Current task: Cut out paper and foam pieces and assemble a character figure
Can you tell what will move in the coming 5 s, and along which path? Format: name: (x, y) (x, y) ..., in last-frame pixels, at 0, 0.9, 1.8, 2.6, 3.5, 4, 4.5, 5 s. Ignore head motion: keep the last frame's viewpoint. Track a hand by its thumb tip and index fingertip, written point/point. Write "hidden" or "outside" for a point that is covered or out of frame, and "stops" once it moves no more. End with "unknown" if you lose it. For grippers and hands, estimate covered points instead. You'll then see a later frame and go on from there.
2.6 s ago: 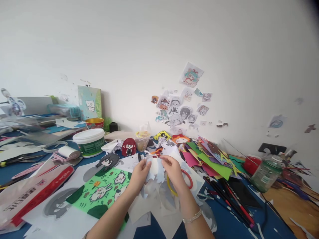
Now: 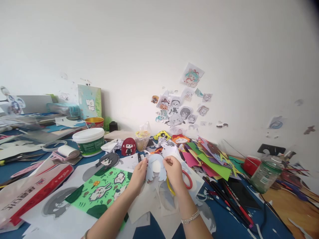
right hand: (164, 161)/(163, 161) (162, 159)/(162, 154) (168, 155)/(165, 157) (160, 161)/(161, 159) (160, 163)/(160, 164) (163, 160)/(162, 161) (163, 159)/(162, 158) (163, 159)/(161, 157)

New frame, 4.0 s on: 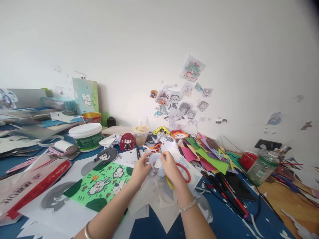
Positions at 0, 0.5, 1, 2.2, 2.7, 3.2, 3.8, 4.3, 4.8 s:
light blue hair cutout with pale face: (156, 163) (156, 163) (157, 163) (158, 161) (158, 161) (157, 161) (156, 162) (151, 159) (151, 160)
left hand: (157, 161)/(154, 153) (159, 163)/(154, 152) (153, 156)/(154, 152) (154, 158)/(153, 151) (155, 159)/(153, 153) (154, 157)/(153, 152) (155, 156)/(154, 155) (148, 153)/(149, 154) (147, 152)/(147, 153)
right hand: (162, 155)/(161, 156) (162, 154)/(161, 153) (161, 154)/(160, 152) (164, 152)/(163, 151) (164, 152)/(163, 151) (162, 153)/(160, 152) (159, 155)/(157, 153) (157, 161)/(157, 153) (157, 163)/(155, 154)

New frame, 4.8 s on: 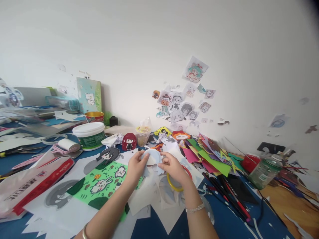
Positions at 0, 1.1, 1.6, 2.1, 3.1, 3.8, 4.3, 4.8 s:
light blue hair cutout with pale face: (153, 160) (155, 162) (156, 163) (155, 163) (155, 158) (156, 163) (155, 169) (134, 158)
left hand: (150, 153)/(149, 153) (154, 155)/(153, 156) (155, 156)/(154, 157) (155, 155)/(155, 155) (153, 154)/(152, 154) (152, 152)/(152, 154) (156, 159)/(153, 162) (138, 148)/(137, 152)
right hand: (159, 164)/(158, 154) (158, 163)/(157, 155) (159, 165)/(157, 158) (159, 162)/(156, 157) (164, 155)/(160, 156) (161, 158)/(160, 161) (159, 162)/(156, 161) (175, 148)/(166, 148)

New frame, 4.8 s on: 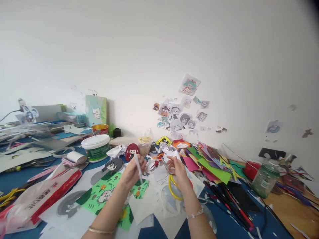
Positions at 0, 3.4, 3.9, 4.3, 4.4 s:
light blue hair cutout with pale face: (138, 167) (117, 185) stops
left hand: (141, 158)/(141, 162) (159, 174)/(158, 179) (161, 177)/(159, 183) stops

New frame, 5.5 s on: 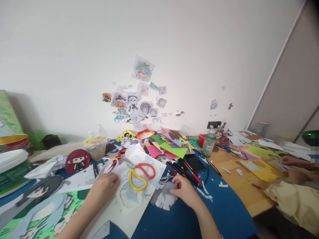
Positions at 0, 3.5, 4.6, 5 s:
dark brown sheet with cut edges: hidden hidden (120, 172) (107, 188)
gray paper bangs template: (165, 193) (181, 186) stops
right hand: (174, 191)/(173, 185) (171, 133)/(172, 132) (142, 167)/(142, 166) (142, 195)/(140, 197)

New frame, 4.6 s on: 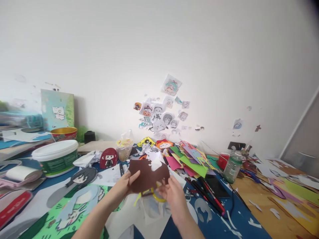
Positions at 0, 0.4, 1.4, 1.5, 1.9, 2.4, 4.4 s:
dark brown sheet with cut edges: (148, 176) (138, 188) (151, 194) (150, 197) (143, 208) stops
thin white tape roll: (130, 171) (130, 171) (130, 171) (131, 171) (135, 169) (144, 167) (131, 169)
left hand: (140, 170)/(143, 171) (136, 179)/(130, 181) (141, 175)/(144, 184) (137, 171)/(140, 177) (134, 173)/(133, 177) (148, 181)/(147, 182) (134, 166)/(135, 167)
right hand: (170, 176)/(167, 175) (171, 204)/(165, 207) (162, 196)/(163, 188) (161, 201)/(163, 191) (166, 203)/(170, 188) (152, 182)/(149, 178) (149, 186)/(144, 192)

